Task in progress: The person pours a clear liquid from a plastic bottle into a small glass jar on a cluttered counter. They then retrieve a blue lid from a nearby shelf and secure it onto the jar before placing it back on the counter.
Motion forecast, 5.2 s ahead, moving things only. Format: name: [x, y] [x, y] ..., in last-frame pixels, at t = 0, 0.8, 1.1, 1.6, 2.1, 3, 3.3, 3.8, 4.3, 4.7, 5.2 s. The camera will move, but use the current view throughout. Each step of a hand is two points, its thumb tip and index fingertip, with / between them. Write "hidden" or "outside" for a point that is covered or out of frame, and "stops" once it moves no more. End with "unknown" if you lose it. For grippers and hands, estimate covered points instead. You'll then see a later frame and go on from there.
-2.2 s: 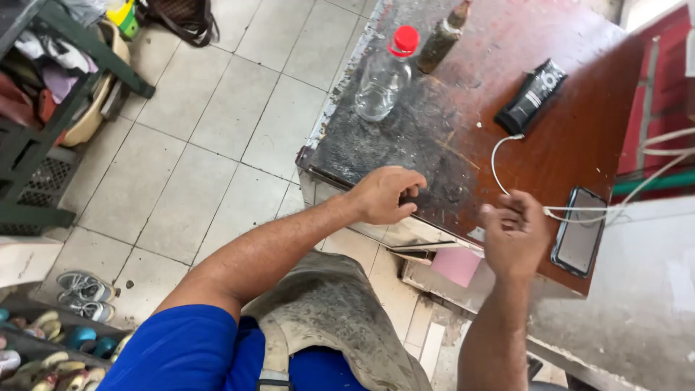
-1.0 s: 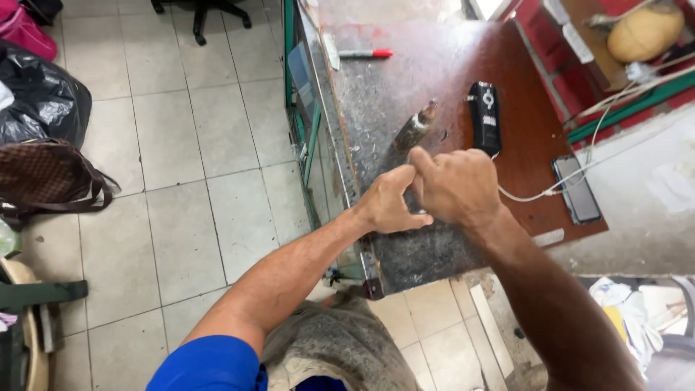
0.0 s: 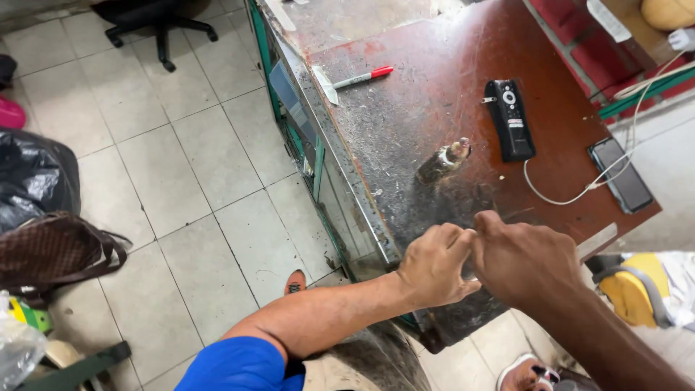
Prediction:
red bottle cap: hidden hidden [487, 273] [485, 262] [480, 263] hidden hidden [473, 228] [483, 237] stops
small grimy bottle with white neck: [440, 164] [440, 164] [440, 164] [440, 164] [440, 164] [440, 164] [440, 164] [440, 164] [440, 164] [431, 168] [393, 182]
grimy pointed nozzle cap: [458, 149] [458, 149] [458, 149] [458, 149] [458, 149] [458, 149] [458, 149] [458, 149] [458, 149] [450, 144] [457, 164]
left hand: [478, 283]/[472, 237] [467, 282]/[471, 245] [472, 291]/[461, 257] [469, 293]/[475, 251] [474, 293]/[487, 239] [470, 294]/[481, 252] [468, 289]/[461, 252] [478, 300]/[482, 245] [454, 322]/[459, 227] [456, 186]/[431, 142] [407, 195]/[403, 167]
right hand: [473, 236]/[485, 228] [492, 253]/[475, 249] [484, 280]/[479, 276] [495, 279]/[490, 258] [489, 281]/[488, 256] [480, 279]/[483, 262] [471, 277]/[488, 256] [457, 228]/[475, 230] [499, 184]/[513, 166] [428, 140]/[449, 142] [442, 175]/[452, 157]

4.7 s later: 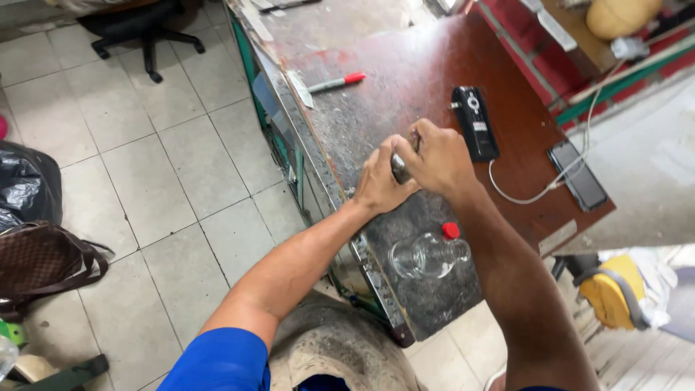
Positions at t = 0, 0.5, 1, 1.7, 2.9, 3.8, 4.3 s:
clear plastic bottle: [427, 257] [427, 257] [428, 259] [480, 272] [481, 259] [478, 254] [479, 254]
small grimy bottle with white neck: [400, 166] [363, 179] [371, 204] [416, 253] stops
grimy pointed nozzle cap: [414, 141] [426, 163] [418, 173] stops
left hand: [424, 182]/[399, 141] [376, 191]/[372, 164] [386, 226]/[378, 187] [415, 265]/[436, 236] [408, 267]/[431, 233] stops
right hand: [394, 138]/[415, 141] [413, 174]/[422, 157] [402, 288]/[433, 230] [472, 283]/[495, 249] [499, 282]/[488, 237] [507, 278]/[487, 236] [506, 278]/[487, 235]

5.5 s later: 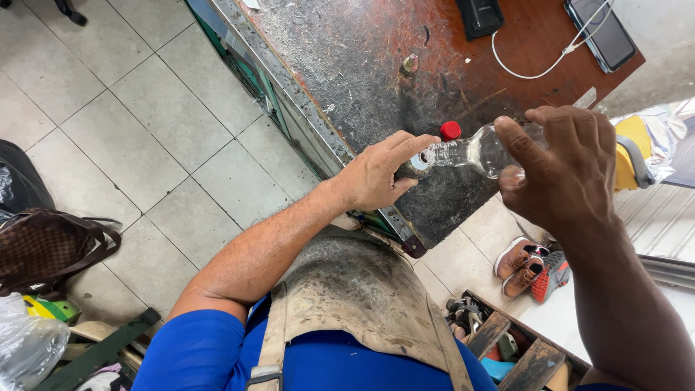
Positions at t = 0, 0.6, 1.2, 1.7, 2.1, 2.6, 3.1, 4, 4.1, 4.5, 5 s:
left hand: [412, 183]/[436, 139] [412, 183]/[436, 140] [411, 183]/[436, 138] [410, 187]/[422, 127] stops

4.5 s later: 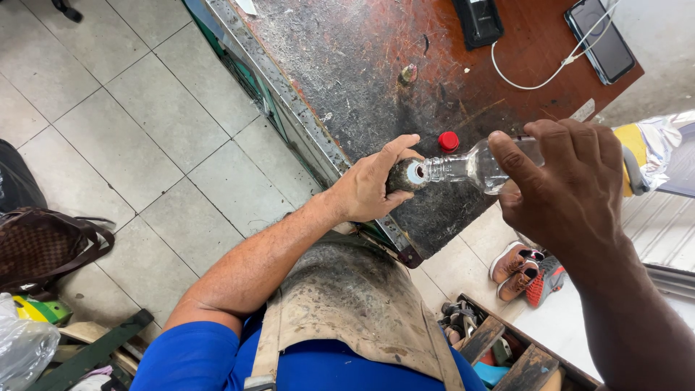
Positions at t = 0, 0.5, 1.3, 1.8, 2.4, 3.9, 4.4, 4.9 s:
clear plastic bottle: [491, 165] [490, 164] [489, 164] [488, 163] [491, 166] [542, 177] [387, 235] [364, 244]
small grimy bottle with white neck: [408, 175] [407, 175] [408, 175] [408, 175] [409, 175] [402, 135] stops
left hand: [406, 196]/[415, 138] [406, 196]/[414, 139] [406, 196]/[415, 139] [407, 196]/[414, 138] [407, 197]/[414, 138] [409, 164]/[402, 90] [397, 266]/[388, 202] [357, 271]/[362, 215]
right hand: [536, 178]/[498, 142] [535, 180]/[498, 140] [538, 177]/[497, 139] [537, 175]/[495, 138] [531, 181]/[497, 142] [505, 204]/[554, 156] [405, 277]/[404, 206] [442, 151]/[455, 142]

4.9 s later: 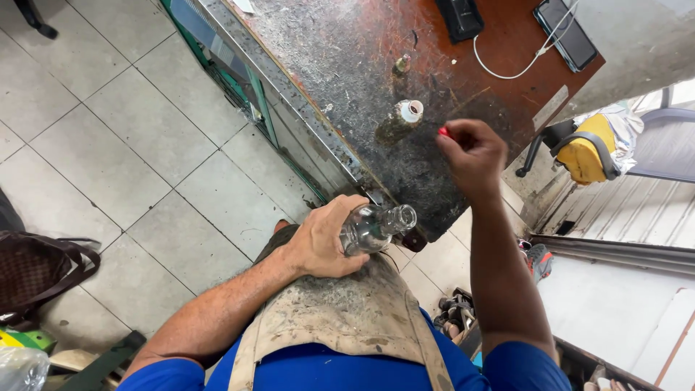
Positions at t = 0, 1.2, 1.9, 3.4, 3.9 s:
clear plastic bottle: [371, 228] outside outside outside outside
red bottle cap: [443, 133] hidden outside outside outside
left hand: [366, 255]/[368, 200] outside/[380, 372] outside outside/[479, 383] outside
right hand: [437, 137]/[448, 127] outside outside outside outside

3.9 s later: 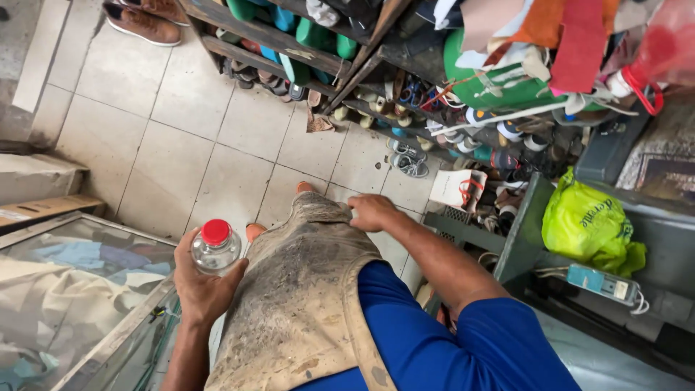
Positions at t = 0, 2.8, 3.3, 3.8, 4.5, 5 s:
clear plastic bottle: [215, 250] hidden [365, 219] [343, 286] outside outside
red bottle cap: [216, 231] hidden [345, 211] [314, 288] outside outside
right hand: [352, 224]/[349, 210] [635, 49]/[658, 37] outside outside outside outside

